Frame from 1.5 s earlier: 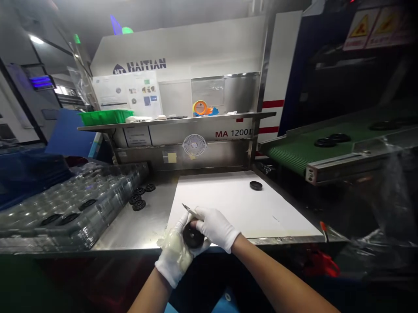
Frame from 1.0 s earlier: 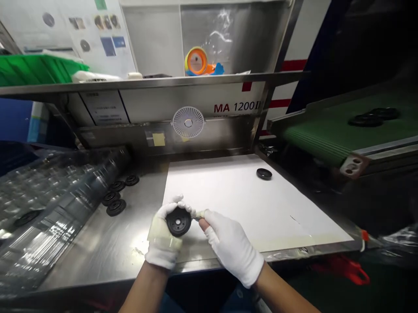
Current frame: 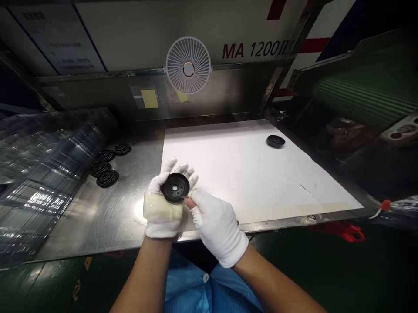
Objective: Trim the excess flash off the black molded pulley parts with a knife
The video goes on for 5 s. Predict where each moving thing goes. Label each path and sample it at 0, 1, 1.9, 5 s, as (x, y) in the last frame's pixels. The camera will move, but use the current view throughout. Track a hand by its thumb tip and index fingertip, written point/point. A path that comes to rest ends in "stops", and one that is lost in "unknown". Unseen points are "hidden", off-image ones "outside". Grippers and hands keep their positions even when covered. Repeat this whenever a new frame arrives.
black molded pulley: (175, 188) (171, 191) (173, 192) (168, 195)
left hand: (168, 173)/(172, 161) (160, 173)/(159, 168) (167, 171)/(168, 167) (161, 176)/(164, 169)

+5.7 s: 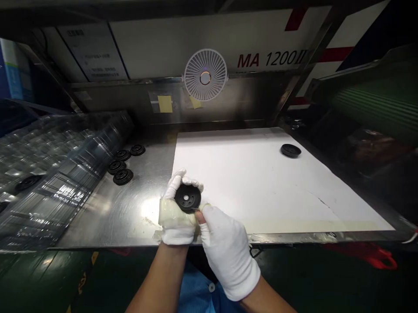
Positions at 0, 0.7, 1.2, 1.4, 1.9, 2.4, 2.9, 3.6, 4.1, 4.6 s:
white utility knife: (199, 210) (196, 215) (207, 201) (195, 216) (210, 210) (209, 209) (217, 211) (306, 182) (274, 202) (243, 205)
black molded pulley: (187, 197) (184, 200) (186, 201) (183, 198) (184, 198) (186, 202) (186, 201) (186, 195) (190, 208) (191, 215)
left hand: (182, 177)/(181, 173) (178, 182)/(180, 175) (181, 182)/(185, 175) (179, 180)/(181, 173) (178, 178)/(181, 172) (181, 182)/(185, 175) (185, 180)/(188, 173) (179, 186)/(189, 178) (185, 188)/(204, 187) (185, 193)/(203, 195)
right hand: (202, 212)/(203, 220) (199, 218)/(200, 229) (211, 204)/(215, 214) (204, 213)/(209, 225) (203, 215)/(206, 211) (218, 209)/(224, 218) (222, 214)/(219, 216) (265, 184)/(254, 178) (235, 203)/(231, 202) (209, 203)/(210, 210)

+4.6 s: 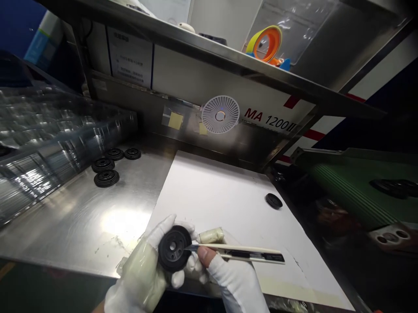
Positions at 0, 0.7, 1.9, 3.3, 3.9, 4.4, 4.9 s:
white utility knife: (236, 253) (228, 249) (229, 250) (228, 252) (238, 252) (230, 258) (233, 259)
left hand: (176, 219)/(192, 226) (173, 221)/(193, 235) (173, 223)/(193, 250) (172, 220)/(185, 238) (185, 244)/(186, 238) (183, 244)/(181, 236) (186, 243)/(182, 235)
right hand: (203, 241)/(199, 248) (194, 240)/(192, 253) (194, 238)/(194, 255) (192, 239)/(194, 252) (214, 239)/(216, 241) (207, 245)/(208, 249) (210, 249)/(212, 251)

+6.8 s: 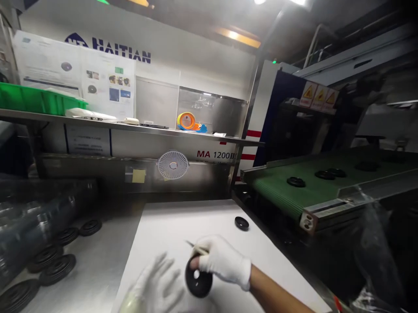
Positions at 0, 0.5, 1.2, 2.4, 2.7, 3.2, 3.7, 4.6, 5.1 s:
white utility knife: (199, 250) (163, 281) (158, 291) (150, 306) outside (146, 310) (155, 304) outside outside
black molded pulley: (199, 276) (135, 285) (133, 299) (133, 299) (133, 296) (131, 301) (135, 303) (136, 296) (132, 302)
left hand: (163, 264)/(170, 248) (128, 272)/(128, 256) (137, 274)/(140, 255) (143, 275)/(136, 258) (132, 271)/(134, 256) (134, 268)/(134, 262) (136, 272)/(141, 261) (136, 266)/(134, 263) (136, 266)/(138, 260)
right hand: (196, 260)/(195, 261) (166, 283)/(167, 301) (157, 294)/(161, 304) (150, 311)/outside outside outside (156, 312)/outside outside outside

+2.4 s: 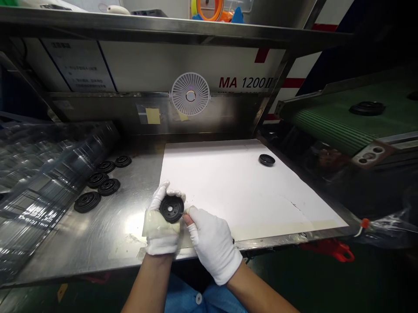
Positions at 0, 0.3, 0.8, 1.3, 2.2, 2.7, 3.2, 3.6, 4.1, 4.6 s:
white utility knife: (186, 213) (180, 218) (183, 215) (190, 212) (183, 219) (185, 218) (188, 214) (184, 218) (182, 220) (181, 222)
left hand: (176, 194)/(167, 183) (166, 192)/(165, 181) (168, 190)/(167, 186) (170, 192)/(173, 185) (169, 188)/(167, 186) (169, 188)/(170, 184) (168, 192)/(171, 185) (169, 188)/(168, 187) (168, 192)/(169, 184) (167, 192)/(166, 186)
right hand: (187, 216)/(190, 222) (181, 220)/(185, 228) (185, 220)/(187, 226) (192, 217)/(191, 218) (186, 222)/(187, 230) (187, 222)/(189, 229) (190, 218)/(191, 224) (187, 222)/(188, 231) (185, 223)/(186, 233) (185, 225)/(186, 234)

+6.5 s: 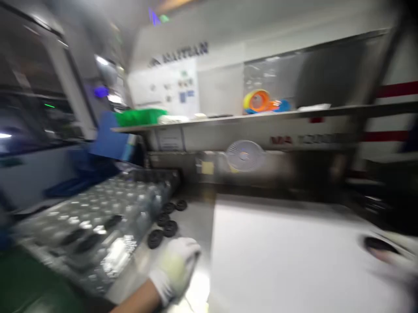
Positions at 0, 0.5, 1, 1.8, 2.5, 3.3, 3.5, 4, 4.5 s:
white utility knife: hidden hidden (265, 254) (250, 283) (245, 294) (242, 299) (244, 292) (241, 298) (244, 291)
black molded pulley: (193, 257) (153, 237) stops
black molded pulley: hidden hidden (215, 263) (233, 279) (232, 272) (229, 275) (230, 281) (230, 275) (230, 276)
left hand: (198, 257)/(200, 252) (213, 229)/(215, 220) (212, 243)/(217, 244) (230, 253)/(229, 247) (227, 252)/(228, 243) (224, 254)/(222, 242) (224, 260)/(227, 245) (223, 252)/(221, 243) (226, 253)/(222, 244)

